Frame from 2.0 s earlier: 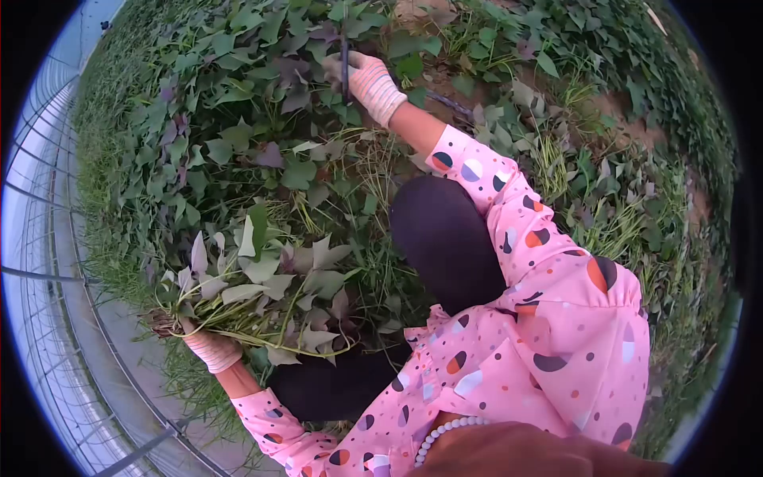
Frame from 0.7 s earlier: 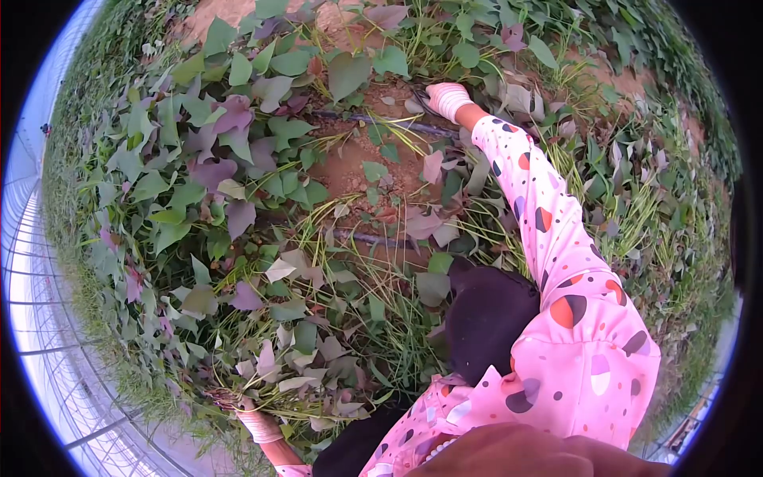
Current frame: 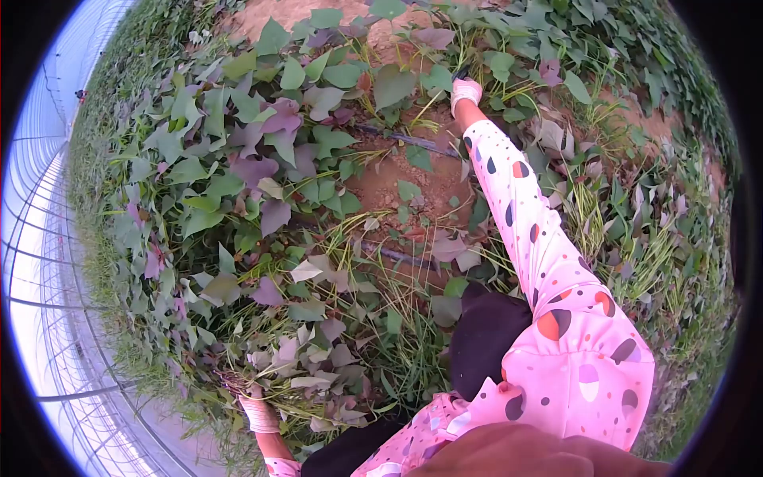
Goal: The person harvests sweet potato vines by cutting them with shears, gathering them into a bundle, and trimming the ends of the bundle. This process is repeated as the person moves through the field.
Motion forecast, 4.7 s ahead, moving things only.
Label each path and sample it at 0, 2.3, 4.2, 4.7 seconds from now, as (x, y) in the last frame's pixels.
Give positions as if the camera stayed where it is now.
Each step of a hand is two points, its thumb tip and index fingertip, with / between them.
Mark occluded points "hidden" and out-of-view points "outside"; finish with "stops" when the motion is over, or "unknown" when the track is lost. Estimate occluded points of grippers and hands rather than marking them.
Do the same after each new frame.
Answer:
black shears: (460, 74) (437, 75) outside (314, 457)
thick bundle of sweet potato vines: (292, 372) (317, 338) outside (348, 423)
left hand: (255, 382)/(253, 371) (295, 329)/(303, 327) outside/(265, 461) (283, 430)/(270, 405)
right hand: (453, 77)/(455, 81) (443, 84)/(442, 81) outside/(276, 472) (334, 472)/(328, 451)

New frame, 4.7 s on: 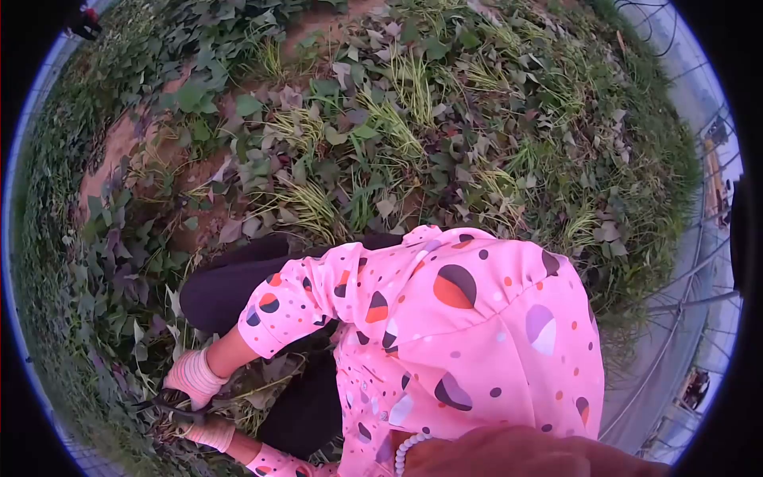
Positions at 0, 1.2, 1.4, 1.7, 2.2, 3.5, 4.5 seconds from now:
black shears: (165, 404) (164, 386) (159, 389) (138, 351) (138, 288) (137, 354) (151, 360)
thick bundle of sweet potato vines: (232, 399) (210, 389) (206, 393) (196, 428) outside hidden (403, 438)
loose bundle of sweet potato vines: hidden hidden hidden hidden hidden (264, 411) (258, 379)
left hand: (174, 413)/(167, 403) (200, 388)/(189, 380) (192, 392)/(183, 386) (190, 442)/(177, 445) outside (273, 413)/(271, 409) (271, 372)/(266, 367)
right hand: (190, 418)/(183, 405) (192, 409)/(175, 390) (182, 408)/(167, 385) (148, 380)/(139, 369) (125, 300)/(121, 305) (139, 367)/(154, 354) (159, 373)/(177, 347)

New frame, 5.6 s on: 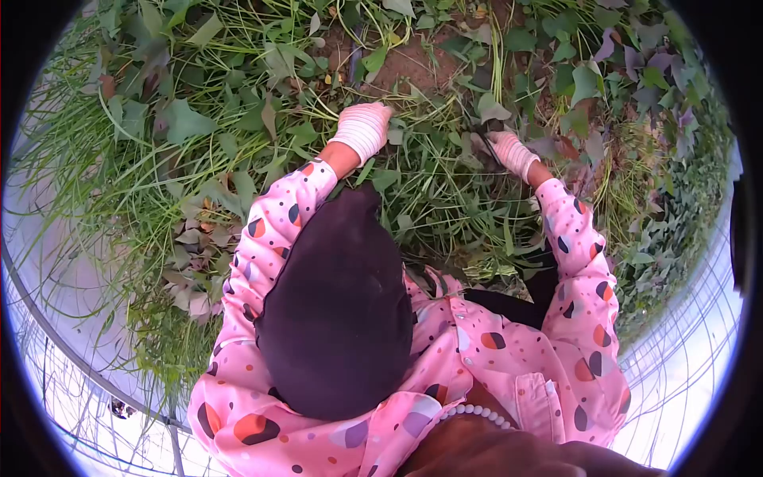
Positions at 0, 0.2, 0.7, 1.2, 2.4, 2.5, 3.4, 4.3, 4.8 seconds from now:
black shears: (483, 137) (466, 140) (455, 129) (417, 113) (384, 53) (409, 59) (524, 45) (502, 22) (491, 15)
loose bundle of sweet potato vines: (381, 101) (381, 100) (380, 101) (307, 79) (346, 63) (345, 57) (224, 154) (319, 109) (322, 108)
left hand: (381, 124)/(385, 115) (380, 122)/(384, 115) (391, 126)/(395, 119) (293, 77)/(298, 77) (379, 83)/(376, 78) (379, 42)/(387, 48) (158, 140)/(152, 132) (310, 83)/(311, 77) (316, 86)/(317, 80)
right hand: (472, 137)/(477, 145) (448, 125)/(457, 157) (445, 120)/(448, 153) (411, 120)/(416, 143) (377, 50)/(397, 50) (393, 56)/(409, 60) (506, 26)/(511, 53) (492, 3)/(487, 32) outside/(482, 15)

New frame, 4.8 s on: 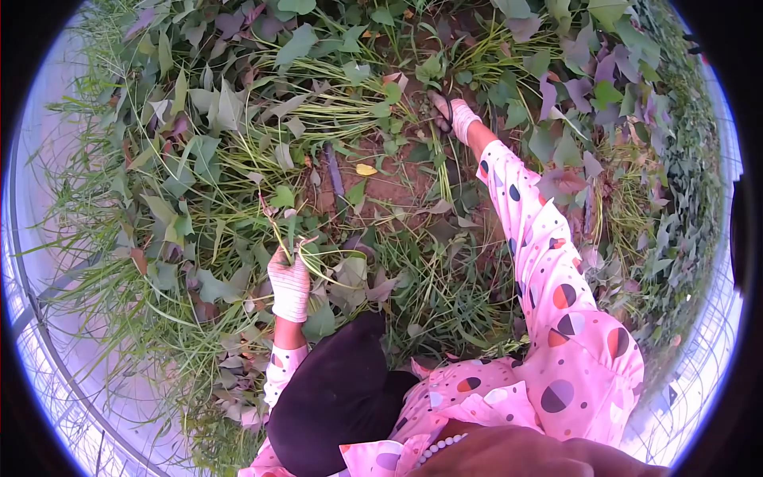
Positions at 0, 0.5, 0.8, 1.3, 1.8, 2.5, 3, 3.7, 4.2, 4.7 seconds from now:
black shears: (441, 109) (440, 100) (448, 105) (417, 56) (438, 93) (608, 441) hidden outside outside outside
loose bundle of sweet potato vines: (316, 262) (316, 264) (315, 265) (314, 266) (322, 266) (492, 440) outside outside outside outside
left hand: (306, 246)/(306, 238) (307, 246)/(308, 237) (304, 247)/(304, 239) (304, 248)/(304, 240) (318, 252)/(313, 239) (434, 419)/(464, 416) outside outside outside outside
right hand: (430, 92)/(434, 112) (428, 83)/(430, 105) (437, 103)/(449, 112) (410, 65)/(419, 62) (437, 107)/(442, 98) (547, 470)/(570, 437) outside outside outside outside

